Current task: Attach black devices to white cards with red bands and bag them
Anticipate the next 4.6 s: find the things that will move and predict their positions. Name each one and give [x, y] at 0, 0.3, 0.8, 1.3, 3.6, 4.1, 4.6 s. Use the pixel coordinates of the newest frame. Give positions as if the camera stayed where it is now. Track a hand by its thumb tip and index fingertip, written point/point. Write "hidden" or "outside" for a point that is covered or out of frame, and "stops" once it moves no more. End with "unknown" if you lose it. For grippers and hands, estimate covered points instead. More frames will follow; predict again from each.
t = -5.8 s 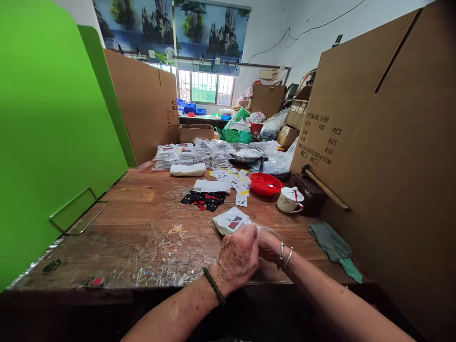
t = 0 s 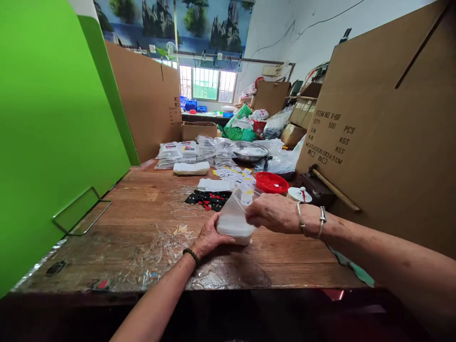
stack of packaged white cards: [234, 226] [231, 233] [227, 240] [226, 252] [182, 204] [153, 169] [157, 170]
clear plastic bag: [236, 216] [235, 219] [231, 230] [222, 294] [184, 225] [153, 181] [158, 179]
left hand: [237, 242]/[229, 215] [226, 247]/[221, 214] [223, 251]/[217, 226] [218, 263]/[214, 242] [189, 219]/[187, 229] [154, 187]/[150, 186] [157, 181]/[163, 177]
right hand: [250, 219]/[256, 224] [249, 215]/[256, 223] [235, 208]/[231, 206] [239, 267]/[236, 232] [194, 215]/[196, 203] [162, 187]/[158, 186] [151, 204]/[151, 200]

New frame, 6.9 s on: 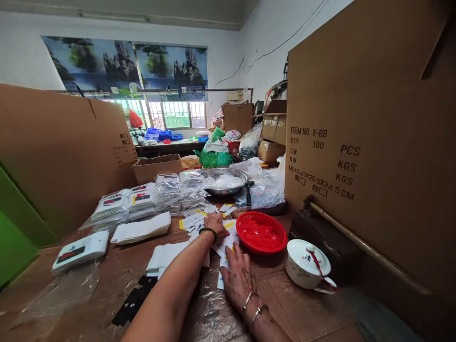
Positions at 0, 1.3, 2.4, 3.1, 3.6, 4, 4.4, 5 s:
bunch of white and yellow cards: [223, 235] [216, 226] [208, 258] outside outside outside outside outside
left hand: [227, 236]/[223, 219] [210, 217]/[201, 217] [209, 265]/[206, 249] outside outside outside outside outside
right hand: [227, 266]/[225, 247] [225, 260]/[225, 244] [210, 255]/[213, 248] outside/[376, 338] outside outside outside outside

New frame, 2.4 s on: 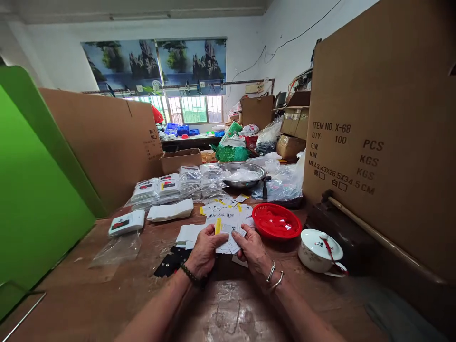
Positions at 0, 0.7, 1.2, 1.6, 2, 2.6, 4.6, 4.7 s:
bunch of white and yellow cards: [227, 233] [226, 330] outside outside outside outside outside outside
left hand: [230, 235]/[226, 225] [225, 303]/[237, 298] [215, 314]/[241, 319] outside/[217, 308] outside/[226, 305] [211, 318]/[221, 310] outside/[247, 324] outside/[251, 329]
right hand: [230, 229]/[232, 226] [380, 326]/[377, 308] outside/[268, 333] outside/[229, 332] outside/[236, 339] outside/[222, 321] outside outside

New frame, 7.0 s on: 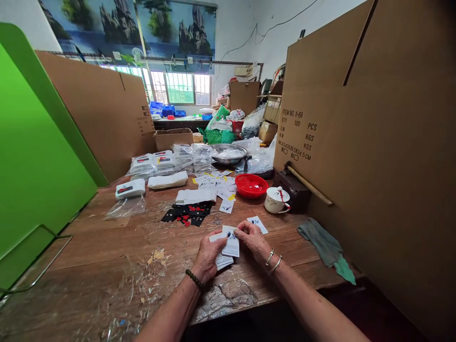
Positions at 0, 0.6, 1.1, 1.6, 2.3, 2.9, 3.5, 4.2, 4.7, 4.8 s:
bunch of white and yellow cards: [221, 252] [214, 248] [214, 244] [208, 241] [196, 246] [186, 255] [186, 259] [173, 269] [170, 271] [166, 269]
white printed card: [231, 241] [231, 238] [230, 234] [241, 227] [243, 230] stops
white printed card: hidden hidden hidden hidden hidden hidden hidden [186, 254] [186, 251] [189, 244]
left hand: [235, 241]/[228, 232] [227, 238]/[215, 230] [224, 234]/[214, 227] [217, 233]/[207, 225] [207, 236]/[196, 231] [197, 242]/[187, 238] [194, 248]/[187, 242] [184, 254]/[181, 246] [181, 256]/[178, 250] [175, 255]/[173, 252]
right hand: [232, 231]/[237, 233] [229, 231]/[235, 233] [229, 229]/[234, 233] [244, 222]/[244, 220] [230, 228]/[232, 231] [215, 229]/[217, 236] [198, 242]/[202, 242] [188, 249]/[195, 254] [186, 245]/[194, 251] [191, 240]/[197, 244]

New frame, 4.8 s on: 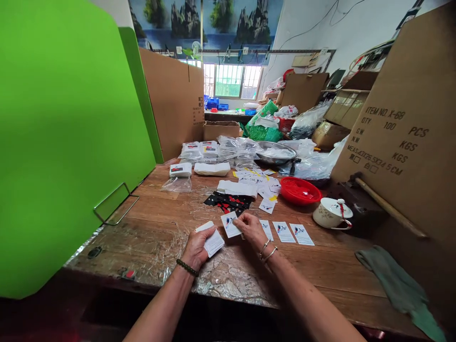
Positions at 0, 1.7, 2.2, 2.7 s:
white printed card: [231, 224] [229, 226] [220, 223] [220, 222]
right hand: [233, 221]/[238, 226] [225, 227]/[231, 232] [227, 225]/[228, 222] [227, 224]/[226, 224]

